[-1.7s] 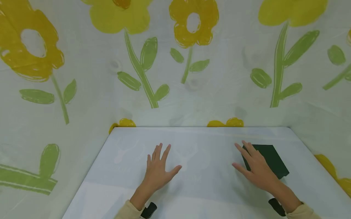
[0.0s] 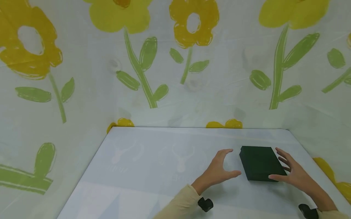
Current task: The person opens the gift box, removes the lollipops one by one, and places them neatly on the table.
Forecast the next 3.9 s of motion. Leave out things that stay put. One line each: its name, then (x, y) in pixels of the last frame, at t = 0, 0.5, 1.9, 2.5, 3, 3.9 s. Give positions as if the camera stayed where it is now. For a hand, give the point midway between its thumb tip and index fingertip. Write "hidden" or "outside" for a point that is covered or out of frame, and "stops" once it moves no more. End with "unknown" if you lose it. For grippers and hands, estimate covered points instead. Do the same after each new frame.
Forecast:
dark green gift box lid: (263, 162) (263, 162) (265, 159) (266, 152) (261, 150) (238, 143)
left hand: (237, 161) (250, 164) (251, 160) (250, 154) (242, 149) (220, 139)
right hand: (273, 161) (272, 161) (274, 160) (277, 154) (271, 148) (249, 145)

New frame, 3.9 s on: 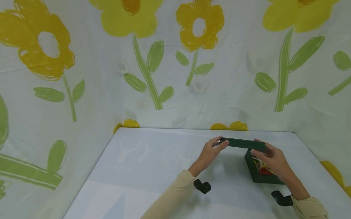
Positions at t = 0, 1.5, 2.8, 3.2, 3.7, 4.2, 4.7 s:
dark green gift box lid: (243, 144) (213, 135) (205, 136) stops
left hand: (224, 140) (199, 138) (193, 141) (194, 141) (194, 141) (194, 137) (205, 137)
right hand: (254, 147) (226, 137) (217, 141) (217, 141) (216, 141) (218, 139) (231, 136)

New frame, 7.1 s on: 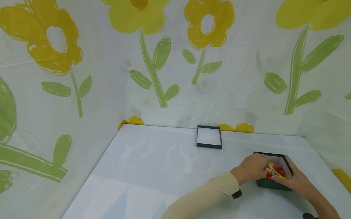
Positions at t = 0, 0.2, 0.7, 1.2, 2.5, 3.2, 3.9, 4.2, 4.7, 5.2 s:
yellow lollipop: hidden hidden hidden hidden (268, 167) (265, 165) (259, 160) (262, 165) (248, 158) (226, 154)
left hand: (265, 171) (266, 173) (268, 175) (268, 175) (264, 163) (257, 162) (250, 163) (254, 171) (246, 166) (226, 162)

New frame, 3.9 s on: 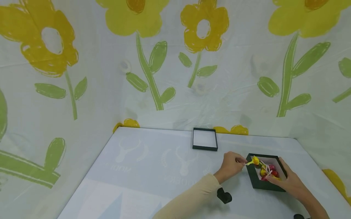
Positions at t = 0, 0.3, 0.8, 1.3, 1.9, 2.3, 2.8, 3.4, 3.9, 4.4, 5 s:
yellow lollipop: (254, 161) (256, 166) (243, 160) (222, 155) (200, 153) (186, 151) (177, 150) stops
left hand: (246, 164) (249, 172) (241, 167) (222, 164) (200, 160) (186, 158) (176, 157) (174, 156) (173, 156) (172, 155) (182, 150)

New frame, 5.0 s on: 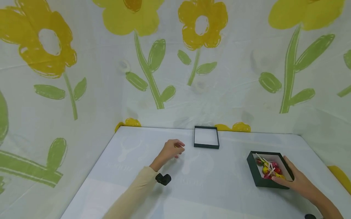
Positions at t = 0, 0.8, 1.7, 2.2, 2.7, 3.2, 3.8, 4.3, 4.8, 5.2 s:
left hand: (183, 148) (213, 150) (241, 157) (254, 164) (268, 162) (277, 173) (272, 173) (263, 163) (253, 168) (256, 174)

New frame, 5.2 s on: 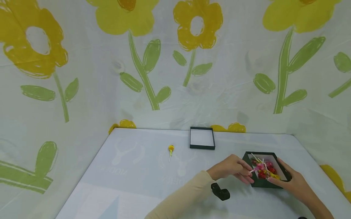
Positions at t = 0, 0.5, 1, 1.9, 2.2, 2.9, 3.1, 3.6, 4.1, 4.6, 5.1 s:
pink lollipop: (256, 168) (249, 156) (234, 155) (211, 151) (204, 149) (194, 148) (192, 148) (188, 148) (184, 149) stops
left hand: (251, 174) (246, 165) (231, 164) (209, 159) (203, 156) (193, 155) (191, 155) (186, 155) (183, 155) stops

